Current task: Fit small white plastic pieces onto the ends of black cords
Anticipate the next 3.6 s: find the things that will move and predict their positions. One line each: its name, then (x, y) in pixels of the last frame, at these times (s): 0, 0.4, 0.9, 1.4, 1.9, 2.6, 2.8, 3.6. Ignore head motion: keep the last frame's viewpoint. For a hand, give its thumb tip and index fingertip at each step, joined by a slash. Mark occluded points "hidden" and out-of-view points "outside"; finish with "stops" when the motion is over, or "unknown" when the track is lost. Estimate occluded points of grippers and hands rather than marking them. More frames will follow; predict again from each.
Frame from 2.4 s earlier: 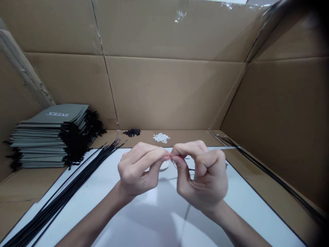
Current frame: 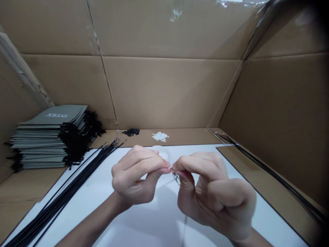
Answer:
black cord with colored wire ends: (176, 178) (177, 177) (180, 176) (179, 177) (190, 164) (186, 160) (183, 161) (174, 159)
small white plastic connector: hidden (171, 167) (175, 163) (174, 161) (172, 159) (169, 158) hidden hidden
left hand: (167, 162)/(169, 171) (166, 162)/(169, 169) (179, 165)/(180, 165) (174, 164)/(171, 149) (166, 161)/(161, 146) (163, 157)/(172, 156) (164, 156)/(168, 161) (164, 153)/(169, 147)
right hand: (185, 162)/(182, 184) (183, 163)/(177, 177) (187, 163)/(186, 181) (186, 167)/(200, 202) (182, 159)/(205, 186) (175, 156)/(195, 172) (176, 157)/(191, 179) (172, 146)/(197, 156)

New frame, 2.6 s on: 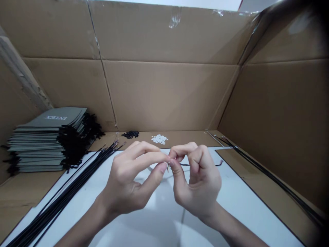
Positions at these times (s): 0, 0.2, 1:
black cord with colored wire ends: (185, 165) (182, 166) (172, 163)
left hand: (161, 162)/(171, 161) (162, 160)/(167, 166) (162, 158)/(168, 152)
right hand: (174, 161)/(193, 177) (175, 162)/(190, 185) (171, 151)/(195, 161)

